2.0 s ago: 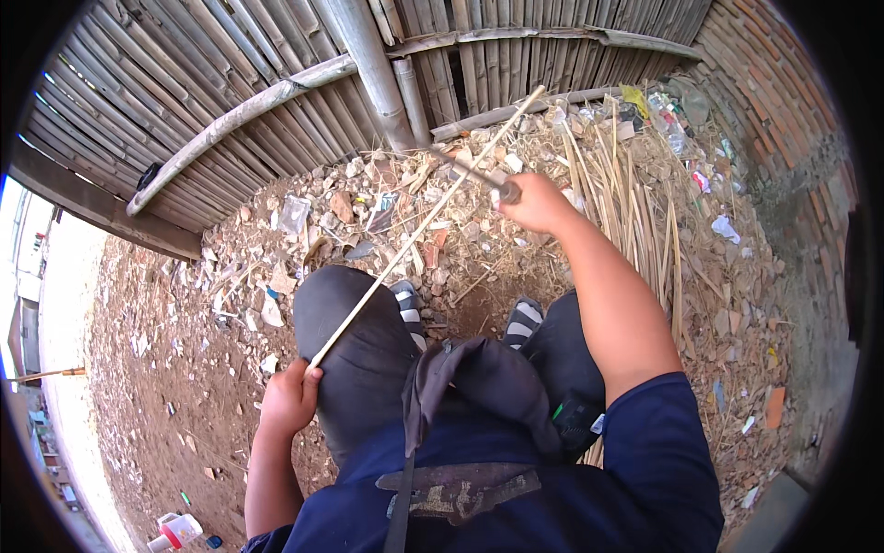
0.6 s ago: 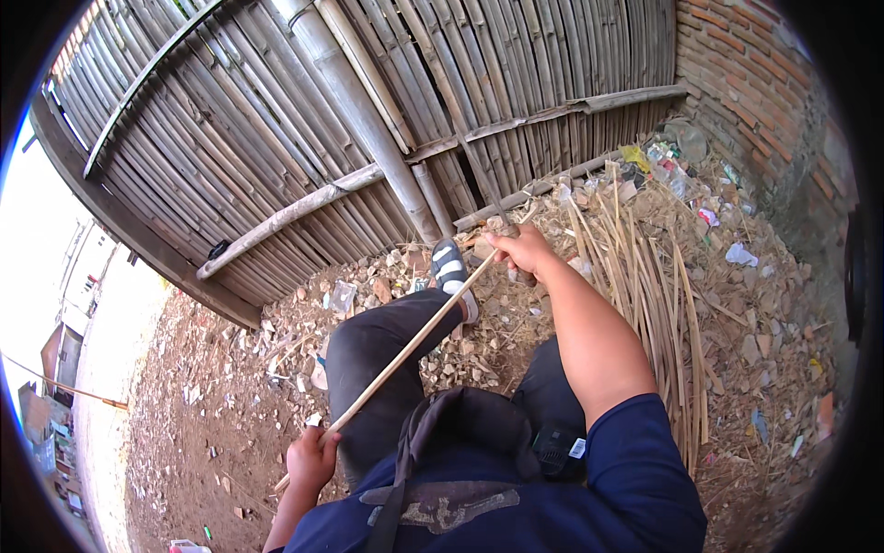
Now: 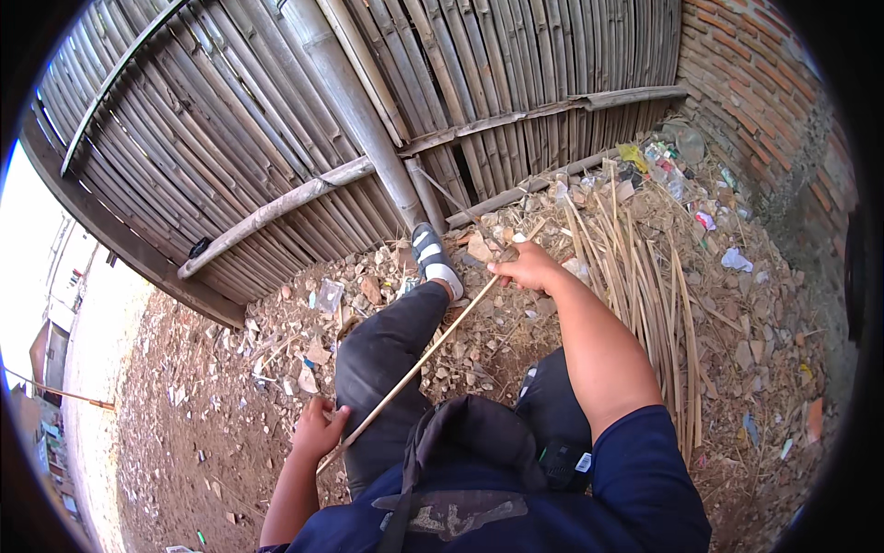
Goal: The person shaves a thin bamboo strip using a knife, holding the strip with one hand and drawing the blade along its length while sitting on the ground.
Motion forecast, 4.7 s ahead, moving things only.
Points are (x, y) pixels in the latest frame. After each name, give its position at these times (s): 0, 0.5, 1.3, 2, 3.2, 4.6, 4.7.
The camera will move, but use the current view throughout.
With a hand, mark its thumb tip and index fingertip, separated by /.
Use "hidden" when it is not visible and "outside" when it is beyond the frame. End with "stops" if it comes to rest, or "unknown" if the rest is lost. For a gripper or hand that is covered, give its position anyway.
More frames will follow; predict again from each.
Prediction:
thin bamboo strip: (427, 355) (429, 355) (435, 332) (427, 301) (427, 323) stops
long knife with wooden handle: (470, 216) (478, 215) (517, 217) (447, 248) (471, 258) (426, 287) (423, 291)
left hand: (342, 407)/(332, 413) (340, 393)/(339, 390) (334, 451)/(325, 458) (340, 432)/(334, 446) (334, 426)/(325, 440) stops
right hand: (490, 268)/(496, 263) (497, 265)/(505, 266) (504, 237)/(509, 228) (486, 289)/(498, 274) (482, 300)/(494, 289) (478, 315)/(486, 295) (476, 316)/(485, 297)

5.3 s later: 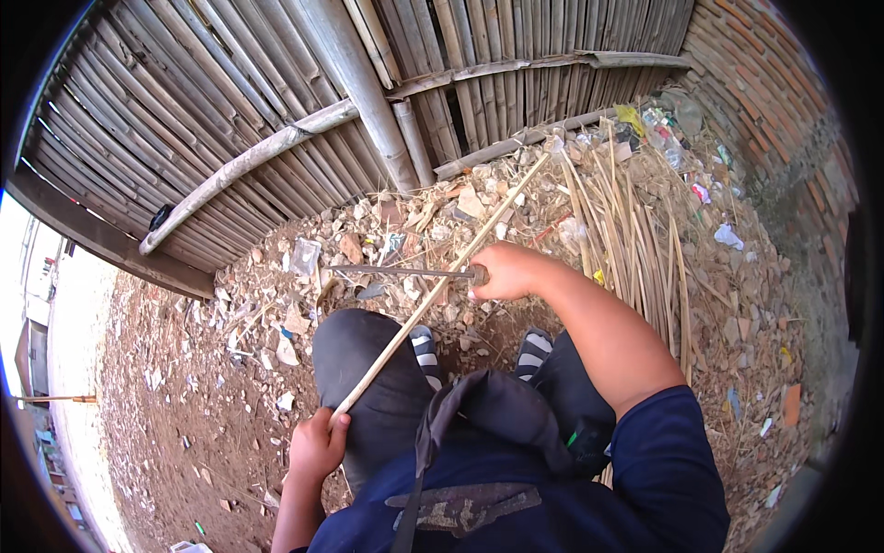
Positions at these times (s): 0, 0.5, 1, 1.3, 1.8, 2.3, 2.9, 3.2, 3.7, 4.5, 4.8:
thin bamboo strip: (441, 285) (436, 281) (435, 279) (434, 271) (429, 277) (427, 271) (415, 284) (417, 278) (416, 280) (420, 273) (416, 281)
long knife with wooden handle: (410, 272) (399, 274) (450, 235) (405, 267) (474, 219) (424, 244) (401, 277) (417, 248) (393, 282) (411, 254) (399, 271)
right hand: (476, 300)/(478, 278) (476, 289)/(483, 277) (489, 272)/(495, 263) (482, 278)/(489, 269) (505, 266)/(509, 254) (492, 268)/(495, 248) (475, 285)/(477, 270) (476, 281)/(482, 269) (474, 289)/(479, 276) (486, 270)/(488, 263) (482, 278)/(480, 267)

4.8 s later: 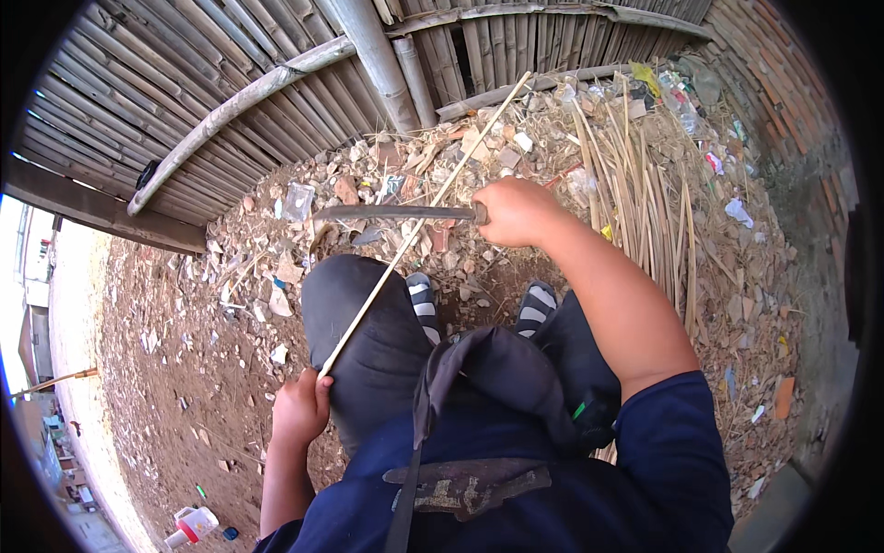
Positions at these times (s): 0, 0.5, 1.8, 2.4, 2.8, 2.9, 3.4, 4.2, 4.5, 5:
long knife with wooden handle: (402, 212) (429, 184) (423, 180) (396, 228) (394, 222) (429, 175) (454, 144) (412, 207) (406, 217) (403, 213)
left hand: (326, 376)/(315, 386) (329, 373)/(315, 382) (329, 371)/(315, 382) (326, 369)/(316, 383) (326, 368)/(317, 383) (326, 367)/(316, 381) (326, 367)/(317, 380) (329, 384)/(314, 388) (328, 382)/(309, 389) (326, 389)/(324, 414)
right hand: (493, 224)/(491, 212) (504, 215)/(504, 203) (487, 223)/(490, 211) (478, 232)/(483, 219) (482, 228)/(487, 220) (491, 218)/(495, 210) (506, 193)/(510, 185) (489, 225)/(488, 205) (483, 234)/(484, 213) (473, 238)/(483, 219)

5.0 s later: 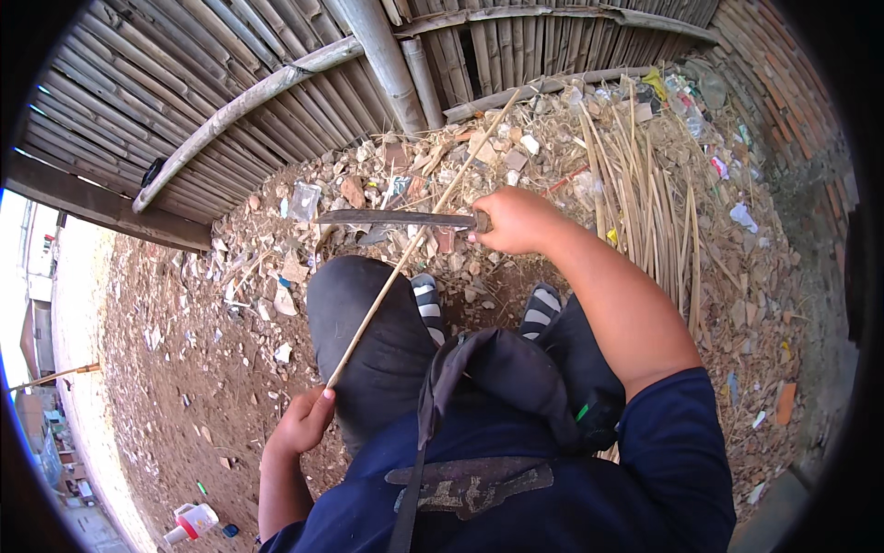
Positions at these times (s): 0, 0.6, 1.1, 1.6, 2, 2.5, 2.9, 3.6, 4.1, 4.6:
thin bamboo strip: (418, 236) (423, 238) (429, 226) (432, 239) (420, 229) (424, 235) (425, 232) (418, 225) (420, 218) (422, 239)
long knife with wooden handle: (403, 217) (402, 223) (397, 209) (448, 165) (409, 197) (391, 231) (389, 229) (451, 156) (481, 115) (412, 210)
left hand: (328, 392)/(326, 417) (329, 389)/(334, 412) (336, 386)/(332, 406) (338, 385)/(329, 399) (332, 382)/(330, 403) (336, 384)/(330, 400) (336, 385)/(329, 400) (328, 378)/(328, 403) (324, 380)/(326, 406) (329, 389)/(314, 400)
right hand: (473, 241)/(483, 222) (475, 241)/(485, 223) (475, 234)/(484, 224) (494, 209)/(503, 204) (473, 233)/(482, 225) (475, 233)/(482, 219) (476, 228)/(485, 217) (500, 201)/(506, 196) (519, 181)/(522, 170) (493, 230)/(495, 215)

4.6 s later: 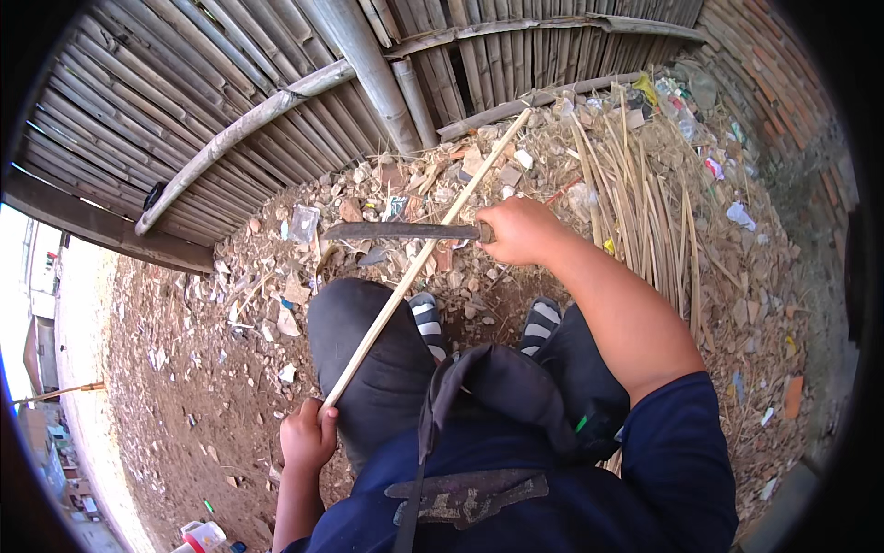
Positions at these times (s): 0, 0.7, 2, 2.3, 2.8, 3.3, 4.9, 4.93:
thin bamboo strip: (421, 259) (429, 257) (418, 245) (419, 232) (409, 231) (420, 244) (434, 243) (432, 244)
long knife with wooden handle: (410, 231) (474, 148) (448, 168) (441, 155) (402, 221) (410, 217) (439, 185) (437, 188)
right hand: (490, 247)/(492, 232) (509, 209)/(513, 196) (495, 218)/(501, 206) (485, 210)/(493, 195) (470, 247)/(478, 222) (472, 251)/(485, 239) (498, 228)/(498, 221) (501, 224)/(501, 218)

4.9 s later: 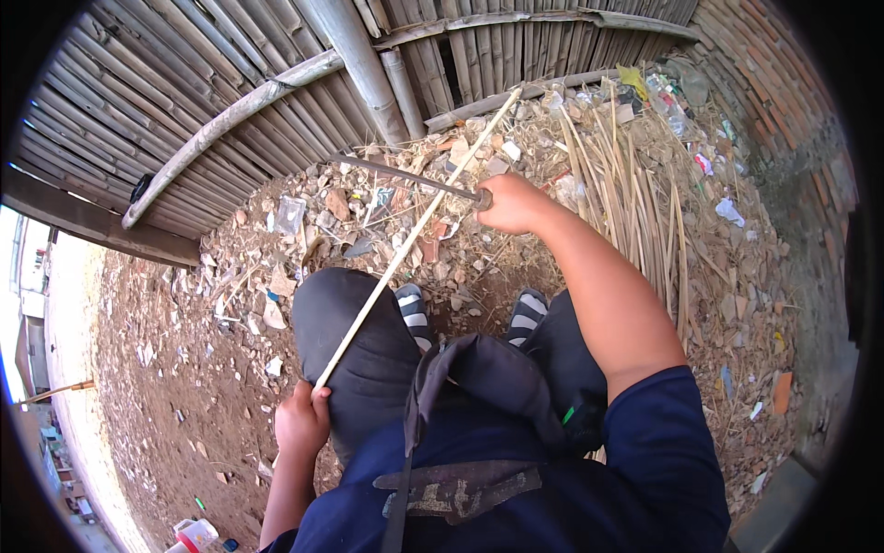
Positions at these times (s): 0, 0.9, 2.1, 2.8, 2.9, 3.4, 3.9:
thin bamboo strip: (413, 235) (436, 235) (466, 214) (437, 218) (443, 225) (444, 209) (449, 215)
long knife with wooden handle: (417, 178) (441, 170) (486, 162) (444, 180) (490, 153) (468, 158) (443, 197)
left hand: (323, 389)/(309, 402) (325, 376)/(308, 390) (331, 356)/(312, 371) (323, 360)/(306, 376) stops
right hand: (482, 214)/(482, 208) (499, 219)/(502, 195) (541, 217)/(543, 197) (509, 223)/(517, 203) (522, 208)/(531, 194) (520, 214)/(529, 197) (519, 233)/(526, 215)

